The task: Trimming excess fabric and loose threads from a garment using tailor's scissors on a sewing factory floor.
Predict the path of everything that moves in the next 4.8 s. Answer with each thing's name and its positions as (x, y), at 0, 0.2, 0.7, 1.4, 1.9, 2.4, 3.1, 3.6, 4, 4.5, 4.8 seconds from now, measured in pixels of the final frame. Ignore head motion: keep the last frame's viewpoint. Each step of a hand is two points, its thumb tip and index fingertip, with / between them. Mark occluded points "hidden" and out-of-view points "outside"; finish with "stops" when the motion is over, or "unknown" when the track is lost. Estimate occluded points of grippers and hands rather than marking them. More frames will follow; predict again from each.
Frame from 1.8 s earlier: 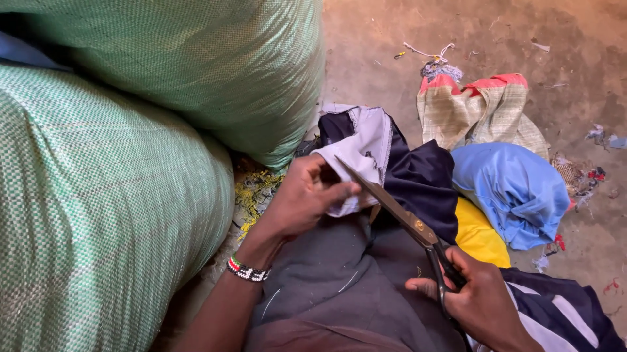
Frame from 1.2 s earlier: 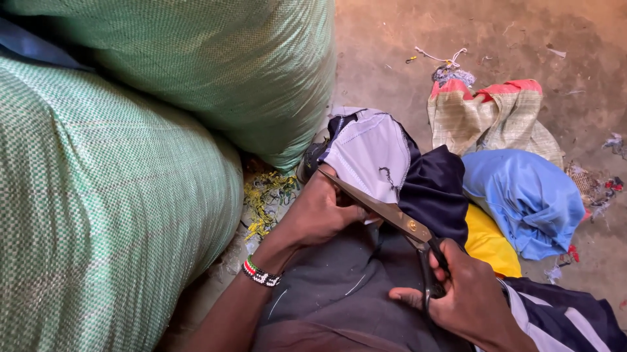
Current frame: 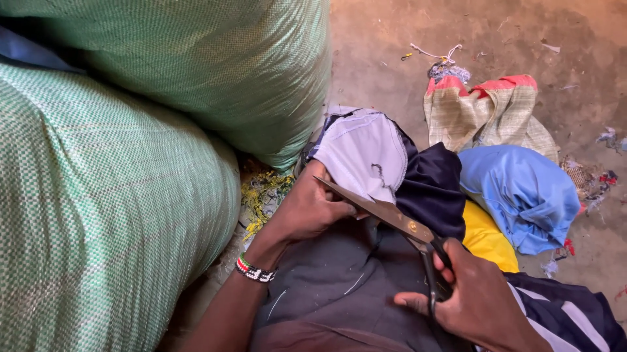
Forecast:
black-handled tailor's scissors: (407, 225) (416, 235) (404, 225) (410, 226) (418, 232) (418, 230) (418, 229) (422, 221) (423, 228) (426, 241) (425, 239)
left hand: (363, 211)/(357, 175) (368, 210)/(361, 175) (374, 217)/(367, 179) (387, 215)/(375, 158) (380, 199)/(376, 169) (395, 216)/(372, 187) (398, 220)/(380, 190) (391, 219)/(381, 181) (391, 220)/(383, 186) (397, 215)/(389, 189) (403, 222)/(393, 198)
right hand: (396, 301)/(445, 276) (403, 310)/(456, 293) (395, 299)/(440, 281) (393, 301)/(442, 284) (406, 294)/(445, 295) (404, 299)/(452, 292) (407, 292)/(452, 291) (454, 256)/(429, 263) (417, 301)/(445, 290) (413, 314)/(467, 310) (411, 312)/(463, 307)

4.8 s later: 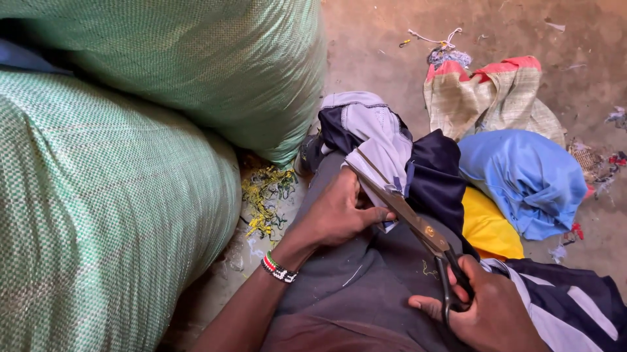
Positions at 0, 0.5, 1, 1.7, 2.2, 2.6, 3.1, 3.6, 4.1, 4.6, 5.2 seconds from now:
black-handled tailor's scissors: (424, 229) (424, 226) (431, 224) (461, 191) (449, 196) (446, 194) (442, 193) (447, 203) (437, 200) (431, 202) (474, 179)
navy and lavender garment: (396, 160) (398, 161) (393, 166) (371, 184) (390, 192) (387, 184) (372, 185) (365, 189) (365, 194) (366, 193) (370, 187)
left hand: (399, 213)/(388, 188) (399, 216)/(382, 196) (338, 222)/(343, 186) (303, 211)/(281, 230) (391, 173)/(398, 169) (385, 166)/(389, 163) (362, 156)/(363, 151) (347, 152)/(349, 154) (345, 155)/(346, 158) (355, 167)/(355, 170) (284, 159)/(288, 150)
right hand: (412, 303)/(464, 296) (420, 292)/(459, 286) (427, 282)/(468, 288) (445, 243)/(449, 235) (436, 251)/(441, 245) (437, 251)/(441, 245) (435, 250)/(439, 245) (447, 263)/(485, 256) (456, 244)/(496, 244) (456, 244)/(494, 244) (475, 238)/(506, 238)

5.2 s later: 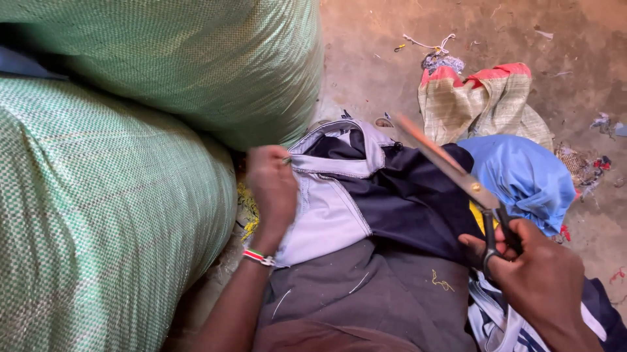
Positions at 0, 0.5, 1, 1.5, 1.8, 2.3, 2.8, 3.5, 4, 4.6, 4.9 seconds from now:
black-handled tailor's scissors: (472, 186) (353, 84) (400, 96) (445, 160) (463, 188) (450, 192) (454, 200) (434, 183) (400, 103) (423, 158) (424, 152)
navy and lavender garment: (370, 194) (372, 192) (381, 194) (383, 200) (387, 200) (389, 201) (386, 204) (382, 200) (382, 200) (371, 184) (375, 182)
left hand: (285, 166)/(289, 157) (323, 161)/(327, 129) (327, 161)/(321, 146) (355, 156)/(373, 145) (361, 153)/(373, 153) (353, 153)/(365, 153) (343, 169)/(352, 171) (325, 168)/(344, 162) (345, 204)/(333, 183) (290, 173)/(301, 172) (359, 182)/(354, 166)
right hand: (473, 244)/(503, 244) (359, 137)/(381, 131) (408, 151)/(422, 142) (452, 217)/(489, 207) (473, 247)/(511, 238) (506, 245)/(507, 233) (482, 251)/(518, 243) (502, 230)/(507, 221) (409, 150)/(429, 146) (430, 204)/(443, 198) (421, 202)/(433, 196)

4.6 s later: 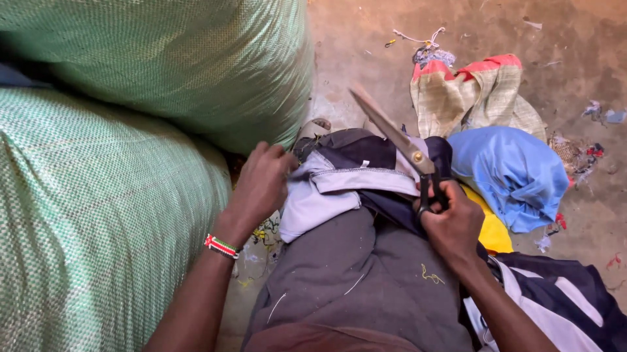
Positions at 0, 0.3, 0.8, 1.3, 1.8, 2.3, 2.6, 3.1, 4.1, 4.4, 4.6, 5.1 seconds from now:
black-handled tailor's scissors: (414, 155) (414, 150) (414, 149) (492, 159) (430, 207) (427, 205) (462, 189) (446, 197) (419, 202) (416, 201) (406, 201) (397, 201)
navy and lavender garment: (364, 183) (368, 181) (367, 182) (380, 187) (371, 187) (358, 187) (358, 187) (366, 185) (360, 179) (359, 179) (356, 179) (351, 178)
left hand: (283, 175)/(293, 174) (351, 181)/(345, 166) (334, 162)/(337, 162) (324, 158)/(322, 162) (311, 160)/(311, 162) (258, 180)/(251, 171) (284, 159)/(291, 143) (341, 148)/(345, 153) (324, 172)/(327, 158) (307, 166)/(314, 166) (300, 168)/(308, 172) (257, 159)/(260, 157)
right hand: (423, 201)/(435, 194) (414, 199)/(426, 193) (409, 200)/(423, 195) (474, 212)/(495, 209) (448, 250)/(483, 249) (445, 250)/(479, 247) (467, 249)/(512, 245) (490, 252)/(502, 244) (465, 251)/(477, 244) (450, 247)/(474, 242) (450, 244)/(466, 236) (422, 238)/(448, 242)

